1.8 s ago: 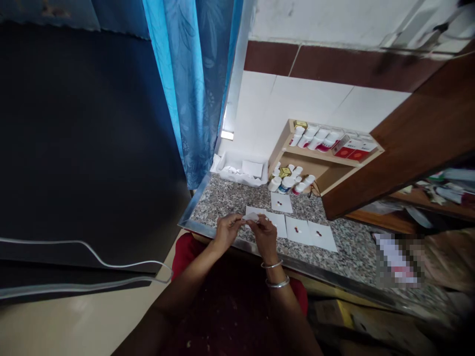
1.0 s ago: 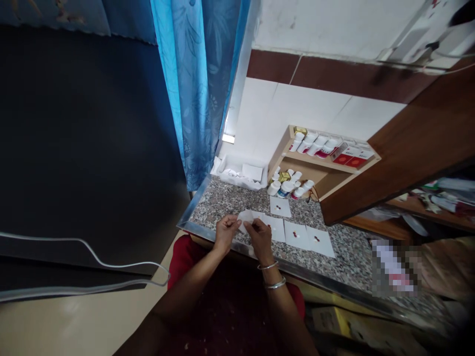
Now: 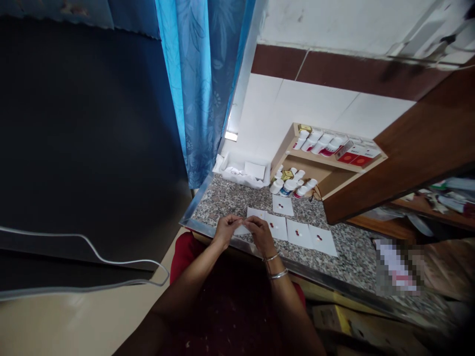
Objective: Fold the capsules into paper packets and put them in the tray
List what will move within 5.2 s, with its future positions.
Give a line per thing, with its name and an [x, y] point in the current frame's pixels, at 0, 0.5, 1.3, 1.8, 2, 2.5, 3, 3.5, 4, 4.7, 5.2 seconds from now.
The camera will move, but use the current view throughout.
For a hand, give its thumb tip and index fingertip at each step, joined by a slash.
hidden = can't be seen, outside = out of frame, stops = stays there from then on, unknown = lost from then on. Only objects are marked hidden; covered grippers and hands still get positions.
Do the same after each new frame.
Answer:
left hand: [245, 221]/[242, 221] [242, 219]/[240, 213] [243, 221]/[241, 210] [241, 221]/[242, 216] [242, 223]/[242, 221] [240, 226]/[240, 225] [239, 228]/[240, 226] [245, 230]/[243, 226] [245, 231]/[244, 234] [242, 229]/[237, 238] [242, 229]/[245, 228]

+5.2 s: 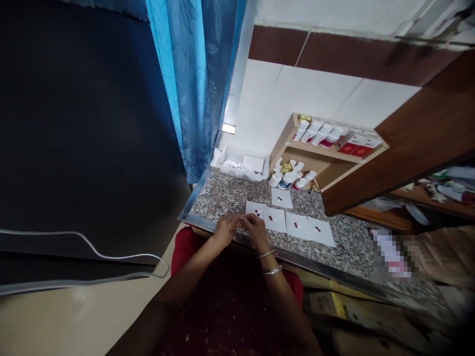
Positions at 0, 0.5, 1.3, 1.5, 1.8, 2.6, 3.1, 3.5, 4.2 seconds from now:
white paper capsule packet: [242, 219] [242, 218] [243, 218] [241, 218] [242, 219] [244, 212] [229, 165] hidden hidden
left hand: [241, 223]/[244, 222] [243, 221]/[247, 222] [241, 222]/[247, 214] [243, 221]/[241, 217] [243, 221]/[238, 224] [241, 210]/[241, 213] [229, 166]/[227, 164] [226, 163]/[225, 160] [253, 223]/[255, 217]
right hand: [242, 219]/[241, 219] [244, 220]/[242, 217] [243, 219]/[241, 219] [243, 221]/[244, 219] [243, 222]/[248, 214] [249, 219]/[249, 217] [251, 228]/[247, 229] [248, 230]/[245, 228] [266, 224]/[262, 222]

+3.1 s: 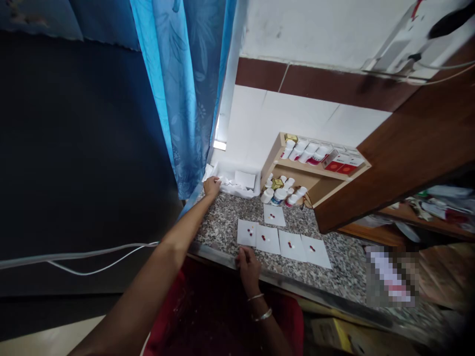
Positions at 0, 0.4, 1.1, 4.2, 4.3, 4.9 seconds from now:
white paper square with capsules: [247, 232] [247, 232] [249, 232] [235, 238] [234, 237] [233, 234]
left hand: [220, 183]/[218, 180] [217, 180]/[216, 176] [245, 243]/[246, 237] [227, 243]/[230, 244] [226, 244]/[229, 245] [231, 238]/[227, 243]
right hand: [241, 250]/[239, 250] [239, 252]/[237, 250] [257, 245]/[253, 242] [245, 248]/[240, 244] [244, 247]/[239, 245] [241, 238]/[242, 242]

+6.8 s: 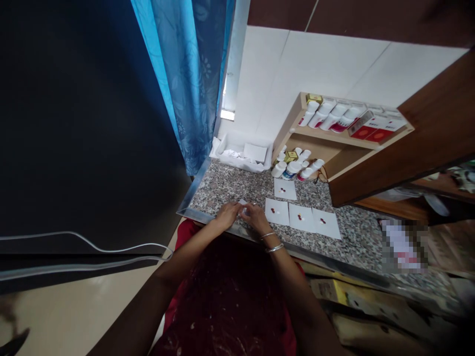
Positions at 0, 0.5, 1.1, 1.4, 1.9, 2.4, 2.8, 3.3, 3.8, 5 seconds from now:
white paper square with capsules: [243, 207] [249, 207] [250, 208] [249, 207] [248, 207] [245, 203] [245, 205] [247, 206] [246, 213] [243, 218]
left hand: [238, 212]/[242, 213] [245, 212]/[249, 208] [247, 213]/[247, 216] [248, 213]/[248, 216] [247, 216]/[250, 207] [245, 214]/[247, 209] [243, 212]/[240, 208] [243, 211]/[242, 209] [239, 214]/[243, 216] [245, 214]/[247, 211]
right hand: [242, 213]/[242, 209] [247, 214]/[243, 207] [257, 212]/[256, 213] [256, 211]/[256, 211] [247, 206]/[250, 206] [245, 209]/[247, 208] [246, 211]/[248, 212] [248, 209]/[249, 205] [244, 215]/[243, 214] [249, 212]/[246, 216]

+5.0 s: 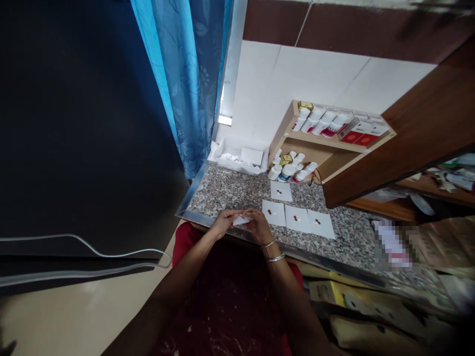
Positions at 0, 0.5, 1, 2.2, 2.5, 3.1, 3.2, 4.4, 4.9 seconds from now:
white paper square with capsules: [241, 220] [235, 212] [236, 218] [240, 220] [242, 223] [242, 216] stops
left hand: [242, 215]/[245, 212] [234, 207]/[234, 201] [241, 212]/[237, 200] [239, 219]/[240, 216] [238, 221]/[240, 218] [243, 220]/[242, 219] [243, 219]/[243, 219] [243, 219]/[247, 221] [242, 218]/[246, 216]
right hand: [246, 213]/[243, 217] [252, 213]/[250, 212] [238, 221]/[238, 222] [246, 220]/[243, 218] stops

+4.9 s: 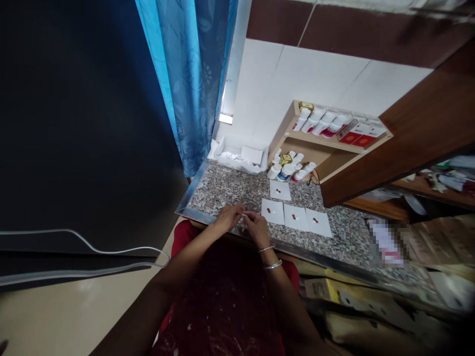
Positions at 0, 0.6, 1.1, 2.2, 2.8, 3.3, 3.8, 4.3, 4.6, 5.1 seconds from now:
white paper square with capsules: [243, 215] [244, 215] [245, 215] [232, 166] hidden hidden hidden hidden hidden hidden
white paper square with capsules: [272, 212] [272, 212] [272, 212] [272, 212] [272, 212] [271, 211] [254, 207] [242, 203] stops
white paper square with capsules: [295, 218] [295, 218] [295, 218] [295, 218] [295, 218] [295, 216] [282, 213] [269, 210] stops
left hand: [242, 216]/[246, 214] [244, 220]/[252, 213] [245, 216]/[241, 219] [232, 164]/[232, 171] [256, 203]/[259, 195] [267, 239]/[269, 222] [251, 228]/[252, 217] [237, 220]/[239, 215] stops
right hand: [245, 216]/[241, 214] [245, 214]/[242, 216] [247, 217]/[250, 210] [256, 224]/[253, 222] [279, 227]/[278, 222] [283, 227]/[286, 223] [268, 225]/[272, 220] [255, 222]/[259, 217] [261, 221]/[267, 215] [304, 225]/[309, 226]

